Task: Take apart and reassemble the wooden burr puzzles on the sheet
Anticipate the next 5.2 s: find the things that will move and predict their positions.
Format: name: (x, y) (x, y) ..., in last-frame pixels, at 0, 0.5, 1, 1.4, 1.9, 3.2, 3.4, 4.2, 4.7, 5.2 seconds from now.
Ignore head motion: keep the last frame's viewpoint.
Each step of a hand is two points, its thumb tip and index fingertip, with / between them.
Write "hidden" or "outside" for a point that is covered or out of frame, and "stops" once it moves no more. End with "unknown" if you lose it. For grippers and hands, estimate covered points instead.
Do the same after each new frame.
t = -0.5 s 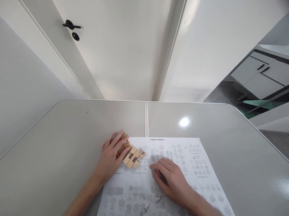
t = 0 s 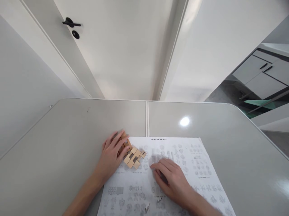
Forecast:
brown notched wooden slat marked 3: hidden hidden hidden hidden hidden hidden hidden (172, 149) (173, 151) (177, 162)
brown notched wooden slat marked 1: (121, 149) (121, 149) (121, 149) (118, 149) (118, 150) (165, 181) (185, 185) (204, 160) (196, 159) (195, 164)
brown slotted wooden slat marked 2: (126, 142) (126, 142) (126, 142) (123, 142) (122, 135) (168, 165) (183, 174) (198, 158) (193, 154) (189, 154)
left hand: (126, 146)/(129, 138) (126, 147)/(129, 137) (126, 148)/(125, 135) (126, 148)/(122, 133) (125, 147)/(120, 132) (170, 184)/(172, 147) (186, 193)/(189, 154) (181, 156)/(178, 157) (177, 156)/(176, 163) (182, 164)/(176, 174)
right hand: (157, 170)/(152, 172) (157, 171)/(152, 172) (157, 171)/(152, 172) (157, 171)/(152, 173) (157, 171)/(152, 173) (174, 157)/(158, 152) (182, 156)/(169, 156) (194, 151)/(183, 147) (188, 157)/(180, 152) (184, 166)/(178, 151)

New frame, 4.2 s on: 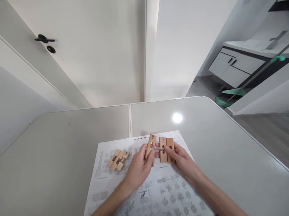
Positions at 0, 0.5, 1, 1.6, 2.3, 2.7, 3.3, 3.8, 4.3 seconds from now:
brown notched wooden slat marked 3: (150, 146) (150, 148) (155, 157) (156, 159) (157, 160) (157, 160) (155, 162) (151, 148) (151, 148)
brown notched wooden slat marked 1: (163, 150) (161, 152) (162, 158) (160, 152) (158, 151) (158, 151) (154, 154) (166, 159) (172, 148)
brown slotted wooden slat marked 2: (170, 150) (167, 148) (164, 148) (166, 149) (165, 149) (165, 150) (162, 155) (156, 148) (154, 147)
left hand: (155, 151)/(156, 153) (151, 152)/(153, 159) (157, 159)/(153, 169) (157, 161)/(155, 170) (156, 162)/(156, 172) (157, 163)/(156, 172) (160, 163)/(158, 172) (149, 151)/(155, 158) (148, 151)/(156, 156)
right hand: (166, 145)/(159, 143) (161, 151)/(158, 148) (159, 160)/(156, 147) (161, 159)/(162, 143) (161, 160)/(160, 143) (162, 159)/(161, 143) (159, 164)/(157, 147) (161, 156)/(157, 151) (169, 145)/(165, 151)

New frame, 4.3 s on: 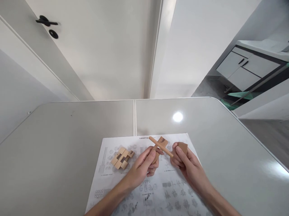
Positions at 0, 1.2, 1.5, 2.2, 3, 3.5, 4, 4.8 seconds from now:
brown notched wooden slat marked 3: (158, 148) (164, 150) (165, 150) (166, 151) (153, 141) (157, 144) (157, 144) (158, 146)
brown notched wooden slat marked 1: (182, 150) (179, 158) (179, 157) (176, 166) (180, 157) (174, 153) (170, 156) (171, 157)
brown slotted wooden slat marked 2: (161, 147) (169, 151) (169, 151) (162, 157) (153, 145) (156, 148) (156, 149) (157, 151)
left hand: (156, 151)/(163, 157) (159, 154)/(157, 162) (160, 155)/(158, 162) (161, 156)/(161, 163) (153, 147)/(155, 156) (157, 150)/(161, 156) (159, 152)/(164, 157) (159, 154)/(163, 163)
right hand: (179, 146)/(173, 151) (173, 156)/(173, 164) (173, 156)/(174, 163) (167, 162)/(169, 171) (180, 145)/(174, 151) (179, 148)/(173, 152) (176, 151)/(170, 153) (176, 151)/(167, 153)

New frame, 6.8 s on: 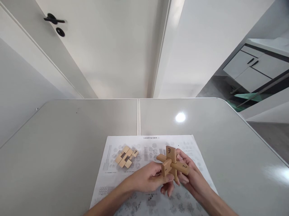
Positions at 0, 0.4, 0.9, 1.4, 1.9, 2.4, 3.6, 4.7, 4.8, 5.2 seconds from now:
brown notched wooden slat marked 3: (172, 162) (172, 148) (183, 136) (186, 136) (186, 135) (188, 137) stops
brown notched wooden slat marked 1: (168, 166) (167, 144) (185, 136) (187, 136) (188, 135) (190, 137) stops
brown slotted wooden slat marked 2: (174, 164) (176, 146) (183, 136) (185, 133) (185, 133) (187, 134) stops
pale notched wooden block: (121, 154) (121, 154) (121, 154) (121, 154) (121, 154) (121, 154) hidden (151, 161) (151, 161) (151, 156)
pale notched wooden block marked 1: (126, 158) (126, 158) (126, 158) (126, 158) (126, 158) (126, 158) (128, 163) (156, 162) stops
pale notched wooden block marked 3: (131, 158) (131, 158) (131, 158) (131, 158) (131, 158) (131, 158) (134, 157) (161, 162) stops
left hand: (177, 176)/(179, 191) (174, 168)/(177, 181) (176, 173)/(178, 181) (177, 174)/(178, 181) (178, 175)/(177, 181) (177, 176)/(178, 181) (137, 178)/(140, 152) (164, 184)/(159, 149) (159, 182)/(156, 151) (156, 174)/(155, 149)
right hand: (178, 155)/(175, 162) (179, 150)/(178, 160) (186, 143)/(185, 146) (188, 143)/(189, 141) (188, 142)/(190, 140) (191, 143)/(191, 141) (179, 149)/(181, 154) (173, 157)/(173, 159) (169, 162)/(170, 160) (161, 176)/(162, 164)

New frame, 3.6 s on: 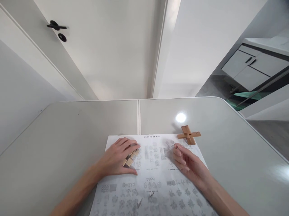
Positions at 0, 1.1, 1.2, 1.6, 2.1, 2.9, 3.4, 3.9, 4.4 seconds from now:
pale notched wooden block: hidden (151, 158) (151, 158) (151, 153) (152, 147) (146, 145) (147, 144) stops
pale notched wooden block marked 1: (129, 161) (156, 159) (155, 158) (155, 158) (155, 158) (155, 158) (156, 150) (162, 157) (164, 162)
pale notched wooden block marked 3: (134, 155) (161, 159) (161, 159) (161, 159) (168, 149) (165, 147) (168, 144) (165, 156) (164, 157)
left hand: (138, 175)/(140, 150) (164, 180)/(159, 147) (159, 179)/(156, 149) (156, 170)/(155, 147) (154, 161)/(152, 138) (155, 165)/(153, 139) (161, 164)/(157, 141) (166, 172)/(160, 147) (167, 179)/(164, 152)
right hand: (178, 146)/(180, 151) (172, 154)/(172, 155) (168, 159)/(170, 157) (161, 173)/(161, 161) (168, 157)/(168, 155) (168, 156)/(165, 151) (176, 149)/(170, 143) (172, 156)/(168, 155) (171, 157)/(168, 156)

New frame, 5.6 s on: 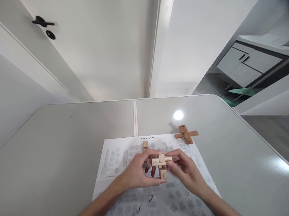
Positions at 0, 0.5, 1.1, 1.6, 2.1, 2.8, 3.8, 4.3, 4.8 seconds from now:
pale notched wooden block: (145, 146) (145, 146) (145, 146) (154, 161) (153, 156) (156, 152) (164, 157) (165, 161) (165, 165)
pale notched wooden block marked 1: (163, 167) (161, 165) (148, 147) (149, 146) (148, 145) (147, 143) (154, 152) (158, 158) (161, 165)
pale notched wooden block marked 3: (162, 161) (160, 159) (148, 144) (147, 142) (147, 141) (145, 140) (153, 147) (158, 152) (162, 158)
left hand: (165, 185)/(163, 156) (164, 182)/(160, 154) (151, 156)/(149, 142) (153, 155)/(147, 139) (153, 154)/(146, 138) (152, 150)/(144, 136) (159, 163)/(153, 142) (162, 171)/(160, 146) (163, 178)/(166, 152)
right hand: (168, 162)/(166, 160) (170, 160)/(165, 155) (163, 165)/(160, 157) (155, 167)/(157, 160) (157, 166)/(154, 153) (159, 161)/(159, 159) (169, 164)/(159, 146) (171, 166)/(157, 149) (167, 169)/(157, 156)

